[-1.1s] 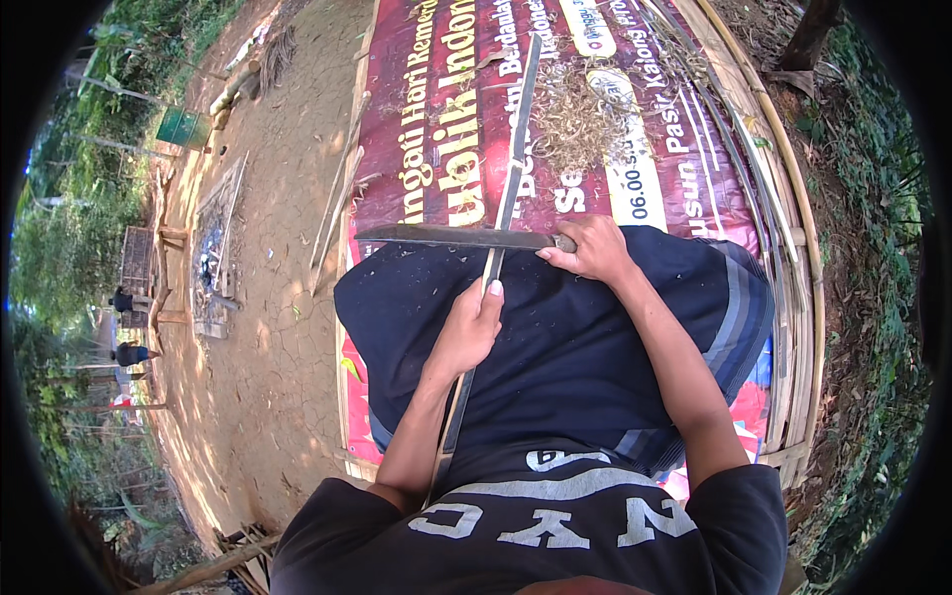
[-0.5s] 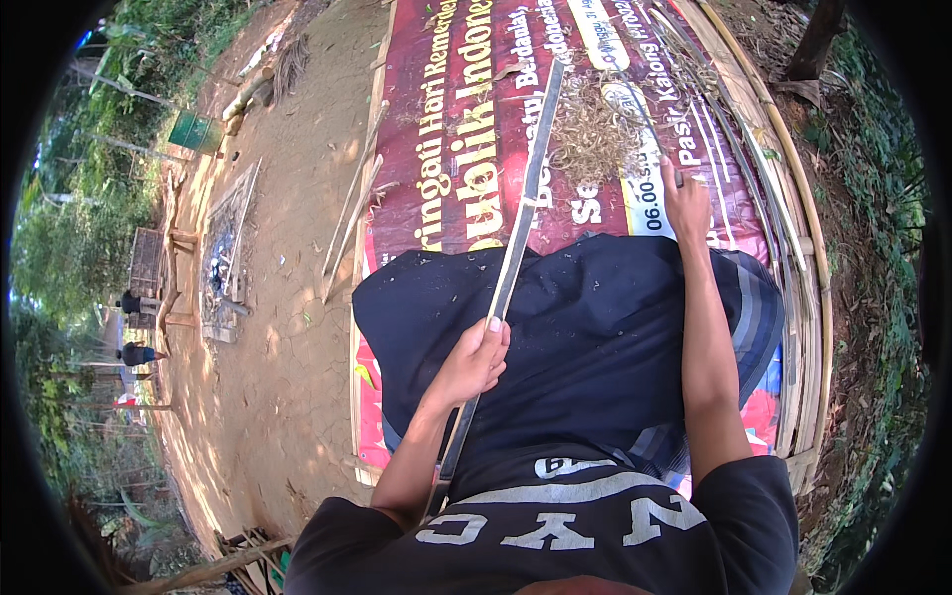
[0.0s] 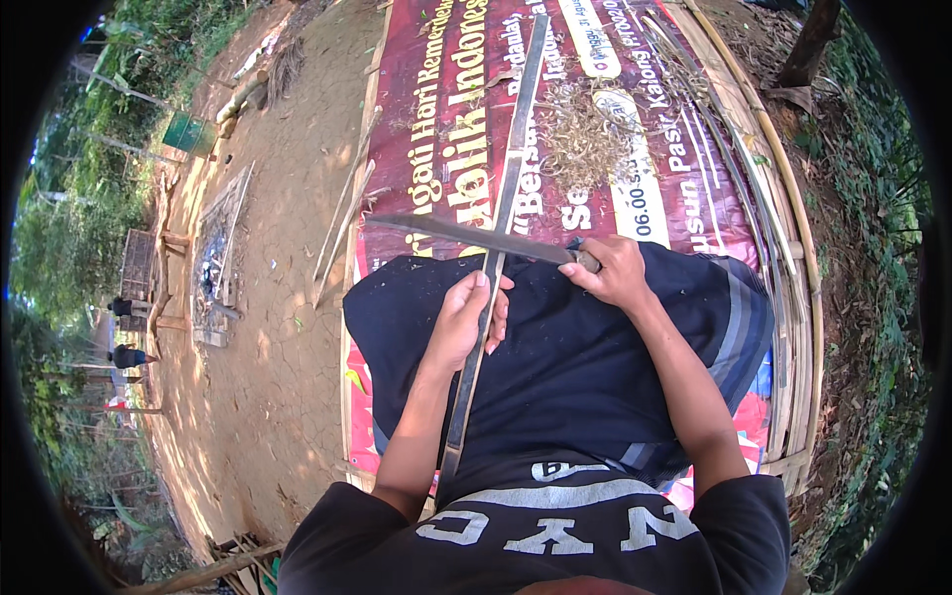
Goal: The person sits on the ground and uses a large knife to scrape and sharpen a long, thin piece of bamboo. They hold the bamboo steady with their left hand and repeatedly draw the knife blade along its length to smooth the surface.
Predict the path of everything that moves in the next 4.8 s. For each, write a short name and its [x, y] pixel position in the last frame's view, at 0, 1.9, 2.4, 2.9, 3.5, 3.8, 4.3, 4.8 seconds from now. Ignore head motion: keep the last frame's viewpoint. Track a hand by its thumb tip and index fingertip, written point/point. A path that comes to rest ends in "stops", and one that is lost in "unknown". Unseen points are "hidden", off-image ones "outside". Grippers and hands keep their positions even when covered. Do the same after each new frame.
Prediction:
large knife: [488, 239] [622, 105] [518, 211] [517, 210] [510, 209] [503, 212] [638, 124] [486, 221]
long thin bamboo strip: [495, 253] [509, 265] [511, 258] [518, 263] [552, 252] [550, 249] [530, 267] [536, 260]
left hand: [485, 273]/[507, 286] [506, 289]/[514, 309] [501, 270]/[525, 285] [507, 225]/[538, 246] [567, 247]/[561, 240] [557, 253]/[553, 242] [535, 270]/[530, 278] [542, 267]/[539, 254]
right hand: [561, 267]/[588, 259] [643, 171]/[639, 203] [583, 243]/[610, 248] [583, 246]/[610, 247] [587, 245]/[614, 242] [580, 246]/[602, 235] [650, 168]/[654, 197] [561, 247]/[591, 241]

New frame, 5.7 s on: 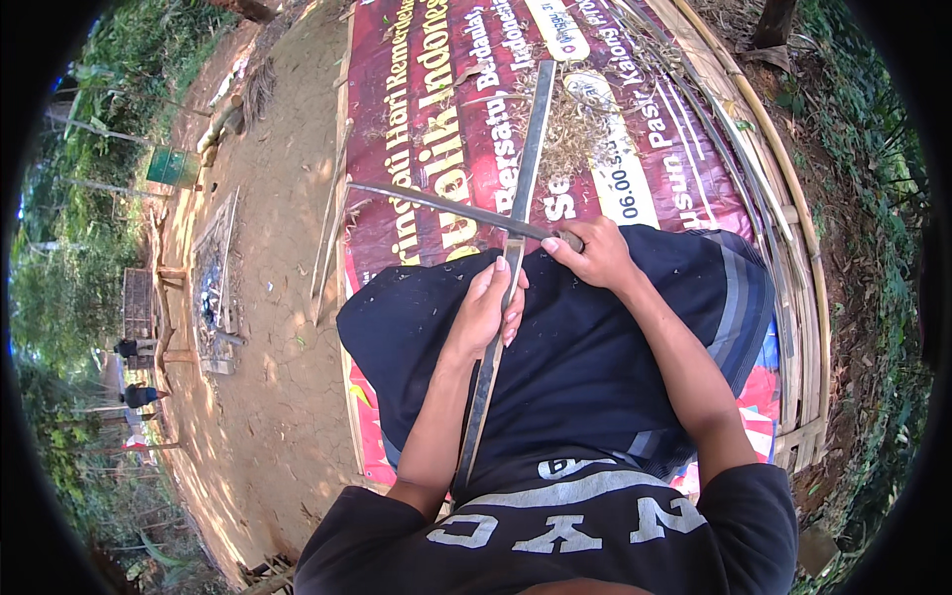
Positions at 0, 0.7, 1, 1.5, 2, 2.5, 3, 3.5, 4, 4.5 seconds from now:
large knife: [470, 213] [485, 196] [461, 250] [474, 243] [459, 277] [460, 263] [471, 239] [485, 214] [523, 138] [513, 171]
long thin bamboo strip: [513, 262] [512, 263] [508, 269] [510, 272] [502, 277] [494, 281] [497, 278] [499, 276] [499, 284] [500, 285]
left hand: [500, 256]/[524, 286] [500, 261]/[523, 291] [494, 261]/[517, 289] [494, 269]/[516, 298] [486, 277]/[503, 300] [485, 277]/[487, 302] [485, 283]/[482, 306] [487, 289]/[485, 312] [492, 296]/[488, 319] [491, 285]/[490, 310]
right hand: [544, 242]/[570, 246] [558, 224]/[587, 220] [545, 253]/[572, 236] [551, 245]/[583, 231] [537, 275]/[569, 253] [536, 266]/[567, 246] [545, 248]/[579, 233] [554, 230]/[588, 222] [572, 188]/[602, 195] [566, 208]/[597, 208]

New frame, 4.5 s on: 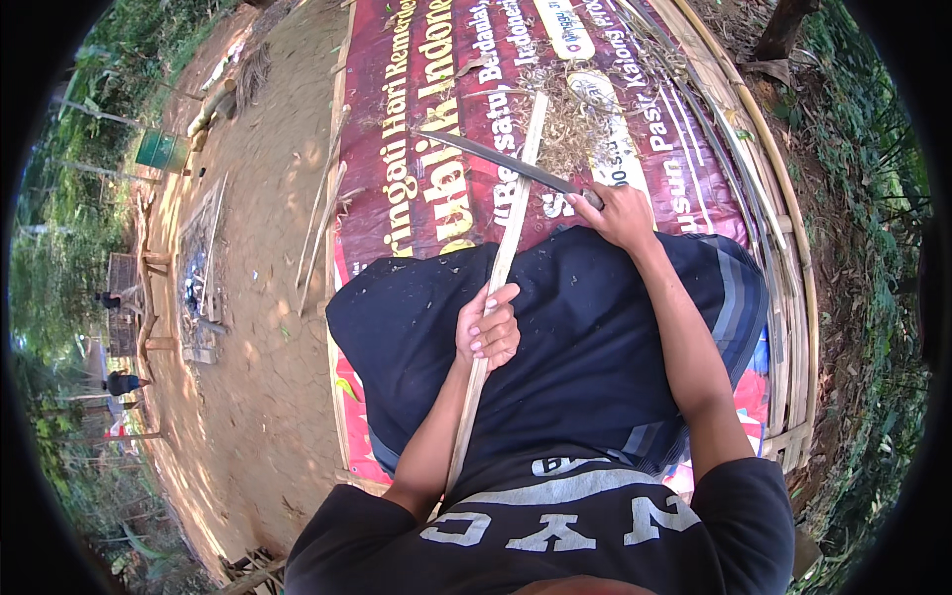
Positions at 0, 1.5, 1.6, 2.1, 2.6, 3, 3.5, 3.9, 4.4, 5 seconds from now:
large knife: [515, 165] [525, 161] [474, 220] [495, 204] [502, 194] [494, 218] [488, 220] [486, 229] [462, 264] [463, 275]
long thin bamboo strip: [498, 280] [492, 275] [493, 275] [510, 285] [473, 274] [463, 275] [493, 274] [481, 277] [475, 272] [491, 256]
left hand: [488, 279]/[488, 305] [479, 271]/[510, 281] [480, 272]/[509, 282] [499, 353]/[495, 327] [471, 316]/[487, 313] [474, 312]/[486, 300] [461, 303]/[503, 303] [462, 296]/[497, 309] [464, 285]/[485, 298] [483, 276]/[496, 295]
right hand: [566, 205]/[597, 206] [581, 206]/[603, 220] [549, 244]/[577, 244] [565, 233]/[595, 228] [573, 229]/[604, 228] [568, 241]/[599, 236] [561, 243]/[595, 236] [561, 247]/[594, 237] [534, 278]/[569, 266] [536, 283]/[570, 262]

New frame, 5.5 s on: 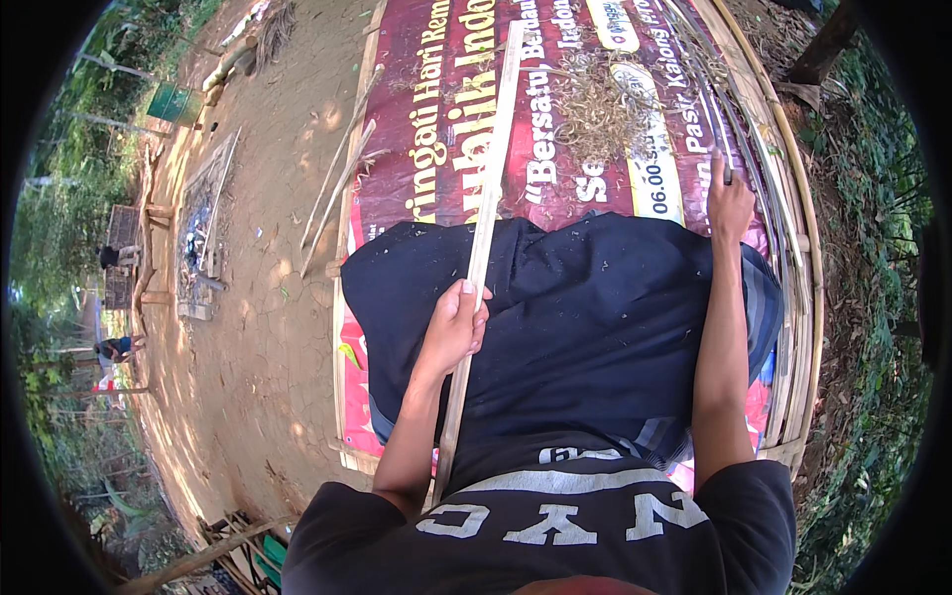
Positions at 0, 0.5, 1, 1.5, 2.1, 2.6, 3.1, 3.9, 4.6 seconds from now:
large knife: [714, 112] [467, 241] [571, 108] [472, 252] [503, 227] [519, 238] [516, 252] [557, 230] [552, 206]
long thin bamboo strip: [482, 245] [526, 229] [507, 245] [532, 233] [538, 223] [548, 223] [548, 237] stops
left hand: [473, 278]/[490, 294] [515, 255]/[533, 265] [498, 268]/[514, 290] [526, 257]/[529, 270] [525, 231]/[543, 251] [523, 250]/[538, 279] [533, 256]/[543, 282] [533, 240]/[548, 268] [536, 254]/[544, 287]
right hand: [707, 154]/[718, 177] [549, 262]/[586, 250] [607, 174]/[629, 193] [548, 262]/[582, 245] [576, 247]/[609, 238] [580, 260]/[620, 251] [575, 275]/[620, 265] [613, 248]/[652, 241] [597, 253]/[638, 250]

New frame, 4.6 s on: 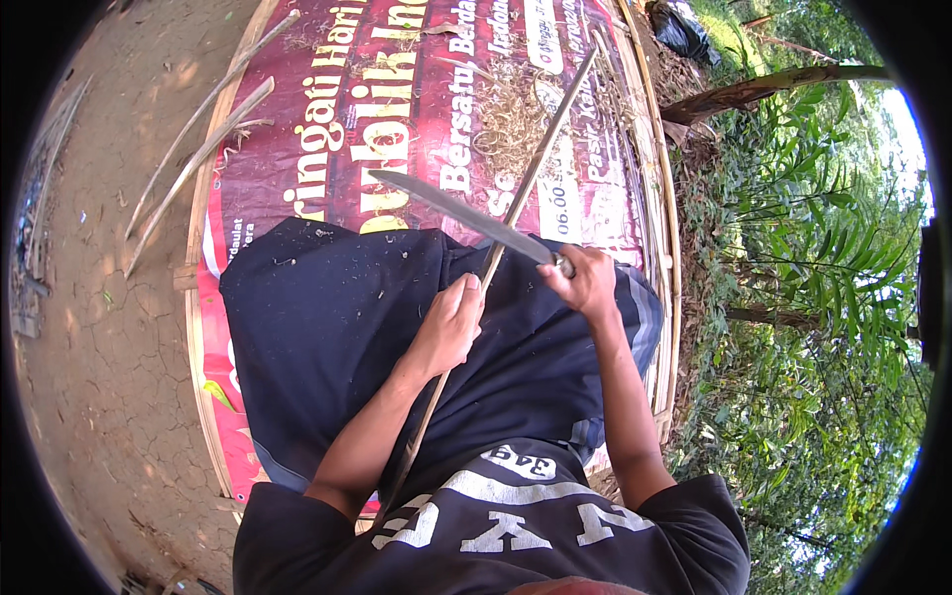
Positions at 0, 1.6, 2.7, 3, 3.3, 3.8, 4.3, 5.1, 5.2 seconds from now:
large knife: [476, 220] [467, 250] [529, 200] [486, 237] [570, 174] [444, 244] [474, 262] [487, 277] [478, 285]
long thin bamboo strip: [491, 263] [520, 263] [499, 264] [502, 267] [517, 266] [488, 261] [524, 287] [541, 297] [533, 301]
left hand: [479, 277]/[480, 311] [506, 287]/[504, 312] [484, 276]/[494, 302] [487, 286]/[496, 310] [499, 286]/[507, 308] [476, 275]/[487, 295] [525, 320]/[516, 314] [529, 348]/[521, 340] [527, 344]/[518, 335]
right hand: [526, 275]/[561, 274] [528, 298]/[557, 303] [563, 254]/[584, 268] [550, 266]/[576, 271] [592, 241]/[596, 261] [499, 302]/[531, 304] [529, 317]/[557, 319] [540, 325]/[570, 324] [538, 329]/[568, 327]

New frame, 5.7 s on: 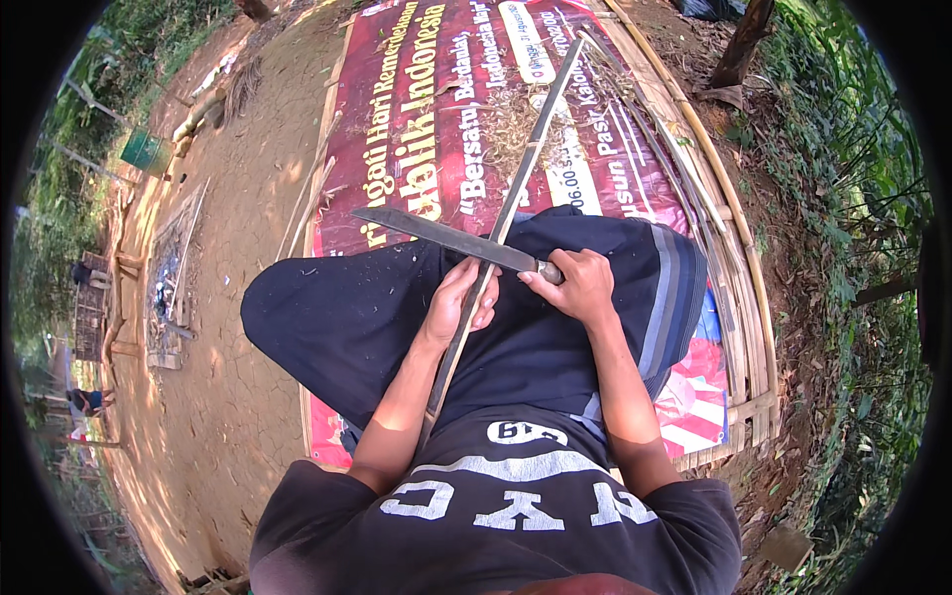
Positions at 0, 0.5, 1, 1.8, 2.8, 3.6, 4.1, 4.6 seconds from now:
large knife: [461, 241] [487, 193] [446, 246] [483, 204] [501, 191] [421, 254] [430, 242] [435, 241]
long thin bamboo strip: [497, 238] [483, 232] [472, 227] [460, 228] [471, 235] [457, 235] [466, 228] [471, 230]
left hand: [478, 262]/[497, 273] [467, 253]/[484, 268] [463, 243]/[475, 260] [451, 238]/[467, 253] [464, 243]/[476, 262] [449, 252]/[466, 263] [460, 245]/[473, 259] [466, 249]/[477, 260]
right hand: [524, 275]/[562, 278] [527, 242]/[560, 254] [502, 265]/[539, 256] [525, 231]/[559, 235] [539, 228]/[572, 236] [487, 268]/[522, 256] [497, 260]/[530, 253] [502, 263]/[537, 260]

